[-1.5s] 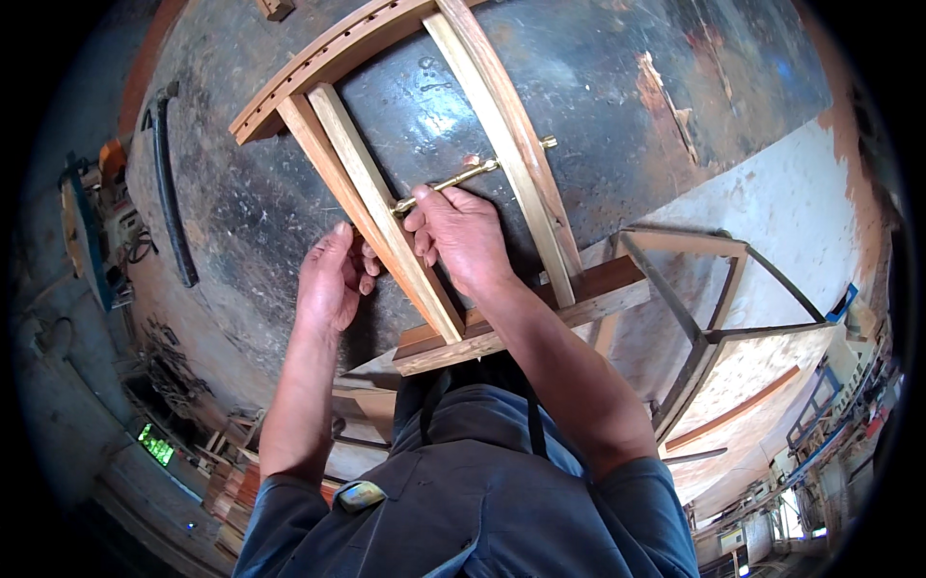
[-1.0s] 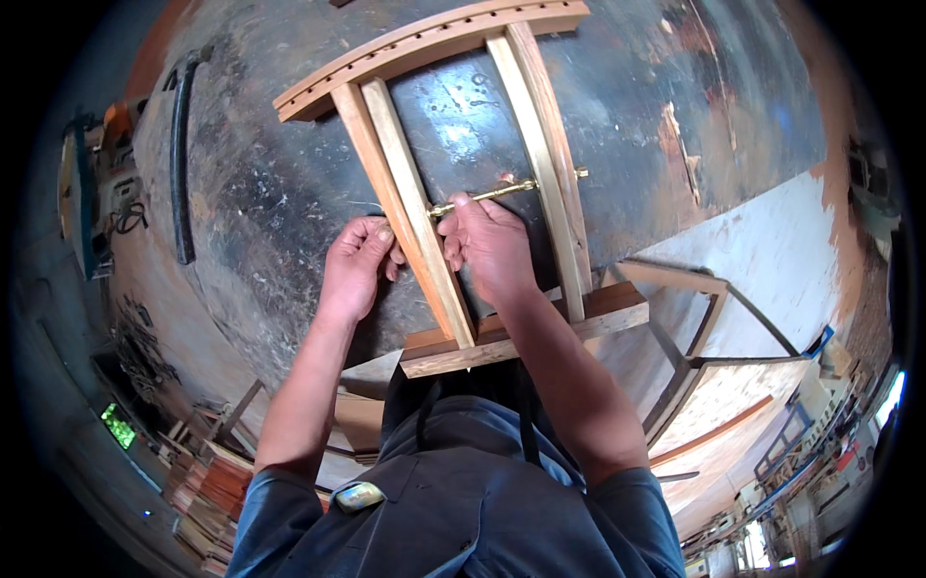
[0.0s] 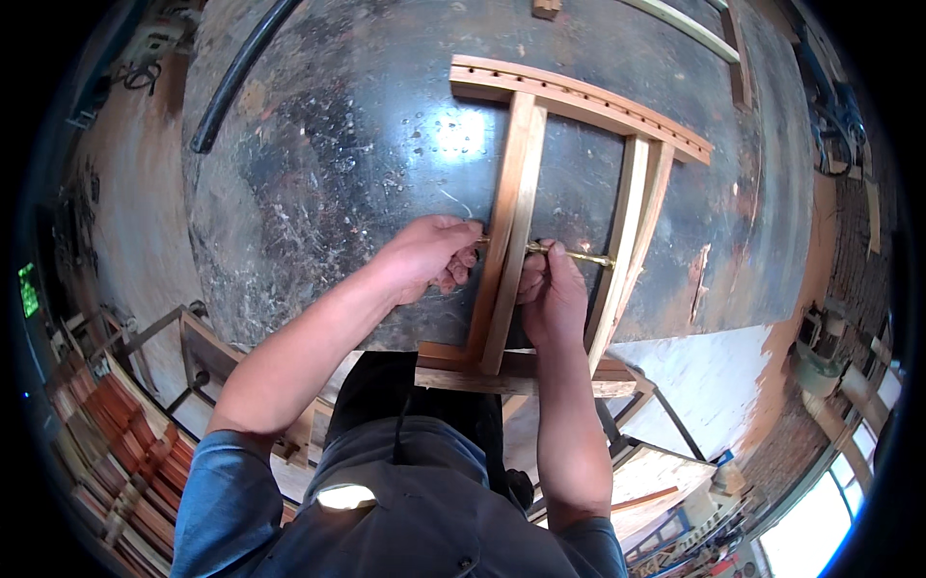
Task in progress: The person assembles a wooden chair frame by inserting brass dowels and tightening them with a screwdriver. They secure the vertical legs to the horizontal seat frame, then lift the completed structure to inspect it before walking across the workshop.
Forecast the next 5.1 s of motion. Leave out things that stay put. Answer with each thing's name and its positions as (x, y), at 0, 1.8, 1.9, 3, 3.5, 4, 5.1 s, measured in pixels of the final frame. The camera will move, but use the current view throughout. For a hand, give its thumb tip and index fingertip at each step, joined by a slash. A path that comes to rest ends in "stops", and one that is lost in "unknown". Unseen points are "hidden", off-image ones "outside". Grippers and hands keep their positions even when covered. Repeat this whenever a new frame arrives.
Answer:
wooden folding stool frame with brass pivot rod: (561, 243) (563, 264) (571, 264) (637, 469) (497, 441) (480, 475) (525, 466)
left hand: (478, 230)/(476, 246) (519, 206)/(498, 182) (521, 211)/(498, 181) (549, 470)/(625, 365) (278, 335)/(392, 328) (248, 336)/(326, 335) (354, 360)/(411, 355)
right hand: (560, 246)/(544, 243) (592, 315)/(608, 306) (598, 316)/(615, 306) (778, 435)/(749, 337) (738, 408)/(715, 368) (711, 437)/(718, 352) (735, 428)/(719, 387)

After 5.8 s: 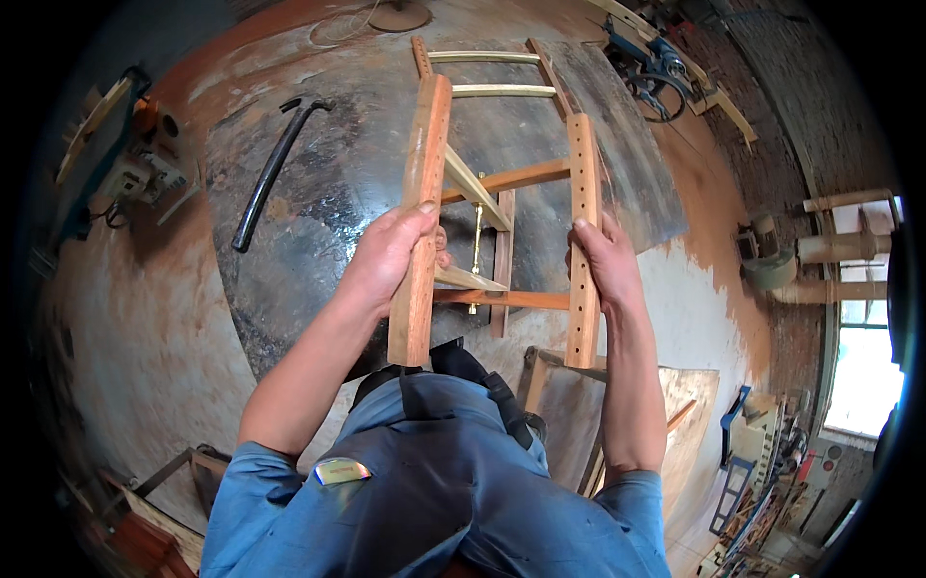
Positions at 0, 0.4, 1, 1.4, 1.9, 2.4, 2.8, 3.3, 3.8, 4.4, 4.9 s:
left hand: (428, 206)/(435, 218) (415, 206)/(424, 222) (411, 208)/(421, 222) (408, 208)/(420, 222) (394, 207)/(414, 216) (398, 205)/(413, 220) (397, 206)/(416, 217) (403, 202)/(413, 224) (397, 201)/(417, 217) (387, 201)/(410, 215) (386, 201)/(408, 215)
right hand: (579, 219)/(577, 226) (573, 221)/(567, 223) (574, 218)/(566, 222) (580, 213)/(569, 225) (579, 212)/(563, 224) (577, 211)/(565, 230) (579, 212)/(567, 230) (579, 215)/(569, 231) (577, 217)/(561, 230) (583, 213)/(557, 224) (583, 212)/(555, 223)

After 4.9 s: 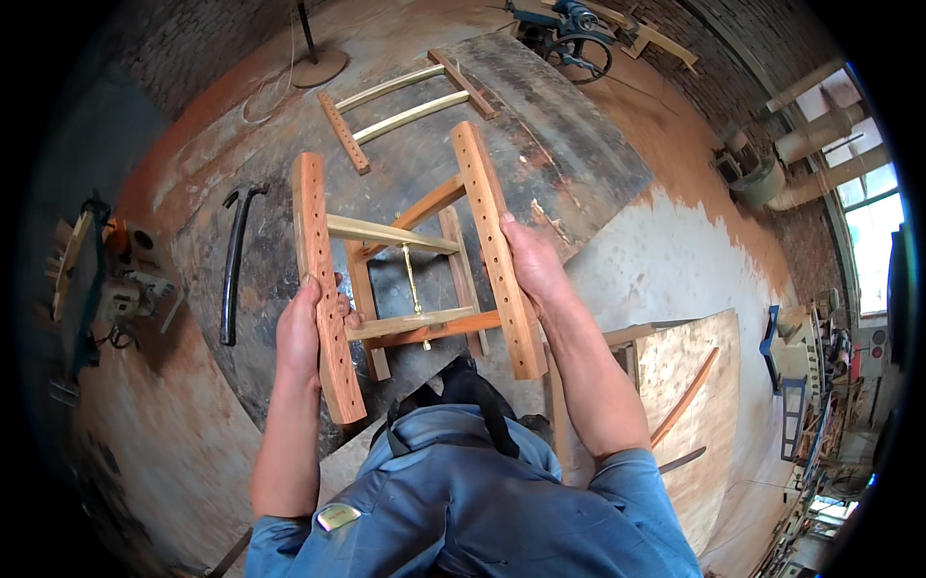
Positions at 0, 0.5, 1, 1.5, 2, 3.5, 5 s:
left hand: (310, 277)/(338, 280) (305, 275)/(335, 281) (305, 278)/(334, 283) (307, 276)/(337, 283) (314, 277)/(341, 280) (303, 276)/(341, 282) (290, 278)/(333, 280)
right hand: (504, 215)/(483, 235) (503, 216)/(480, 237) (503, 214)/(480, 234) (505, 213)/(486, 233) (512, 214)/(492, 245) (517, 211)/(493, 237) (437, 355)/(443, 300)

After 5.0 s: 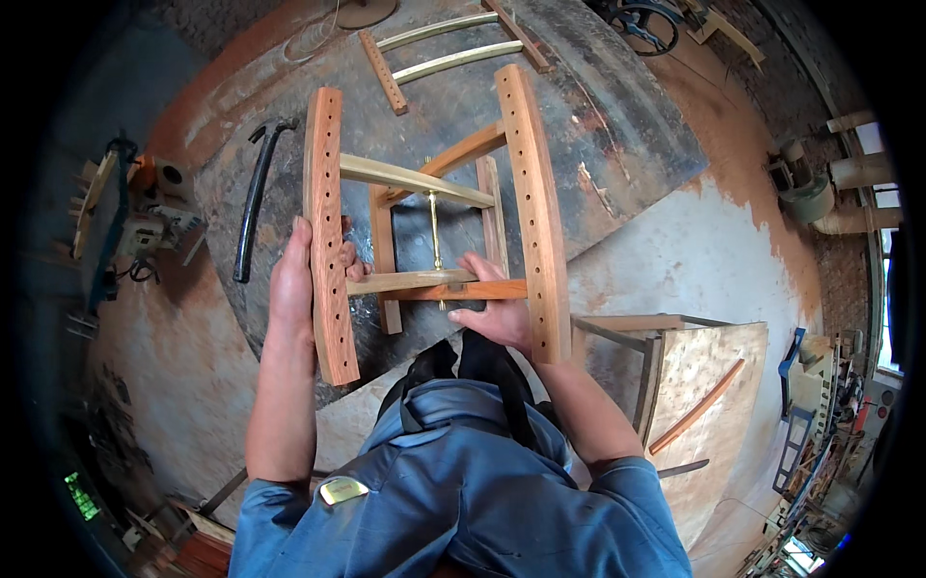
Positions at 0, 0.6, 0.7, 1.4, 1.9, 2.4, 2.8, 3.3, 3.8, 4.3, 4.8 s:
wooden folding stool frame with brass pivot rod: (434, 231) (435, 225) (436, 222) (524, 141) (630, 185) (675, 308) (671, 427) (688, 537) outside outside outside
left hand: (300, 218)/(348, 224) (296, 218)/(344, 224) (298, 214)/(345, 219) (327, 182)/(356, 188) (395, 269)/(403, 279) (429, 307)/(435, 317) (450, 342)/(454, 346) (558, 381)/(554, 385) (595, 440)/(586, 439) (597, 477)/(588, 474) (604, 528)/(596, 518)
right hand: (455, 315)/(471, 257) (431, 310)/(429, 273) (433, 308)/(431, 275) (566, 134)/(537, 146) (718, 200)/(674, 170) (737, 350)/(712, 319) (697, 445)/(673, 418) (648, 550)/(655, 535) (575, 574)/(595, 576) outside outside

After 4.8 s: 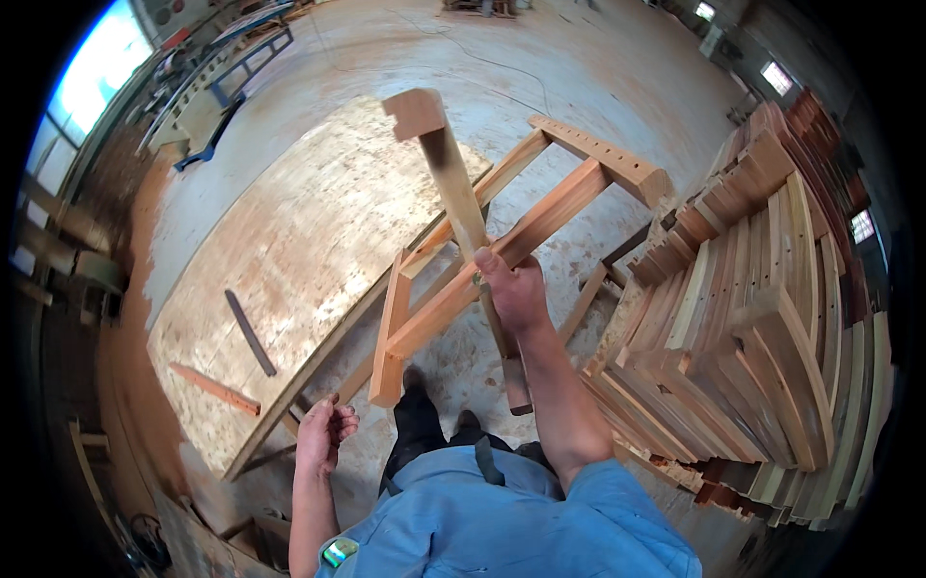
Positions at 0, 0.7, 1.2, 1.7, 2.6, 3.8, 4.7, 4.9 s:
wooden folding stool frame with brass pivot rod: (477, 253) (551, 143) (596, 102) (583, 71) (565, 49) (584, 15) (604, 2) outside
left hand: (327, 399)/(338, 395) (332, 258)/(341, 263) (392, 160)/(402, 173) (535, 33)/(544, 50) (565, 52)/(560, 54) (572, 12)/(570, 15) outside outside
right hand: (479, 250)/(474, 251) (564, 143)/(557, 145) (579, 128)/(585, 122) (570, 105)/(576, 107) (588, 53)/(577, 56) (601, 23)/(601, 26) (621, 11)/(620, 13) (625, 9)/(624, 11)

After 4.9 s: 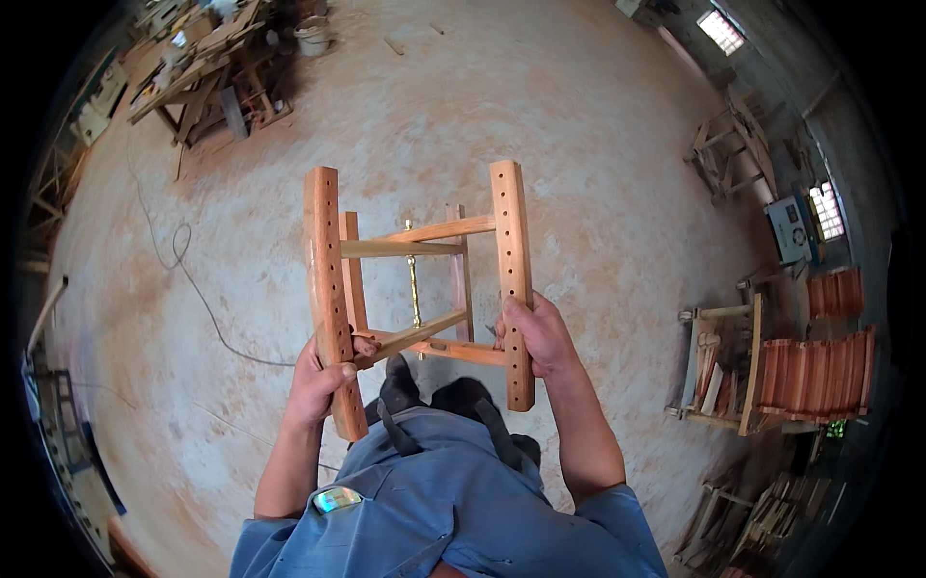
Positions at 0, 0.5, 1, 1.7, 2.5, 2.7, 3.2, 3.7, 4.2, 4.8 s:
wooden folding stool frame with brass pivot rod: (417, 292) (456, 128) (496, 54) (530, 8) outside outside outside stops
left hand: (353, 372)/(359, 341) (403, 162)/(411, 150) (452, 68)/(455, 66) outside/(501, 9) outside outside outside outside outside outside
right hand: (508, 300)/(503, 305) (520, 144)/(516, 151) (544, 62)/(540, 68) (561, 12)/(557, 16) outside outside outside outside outside outside

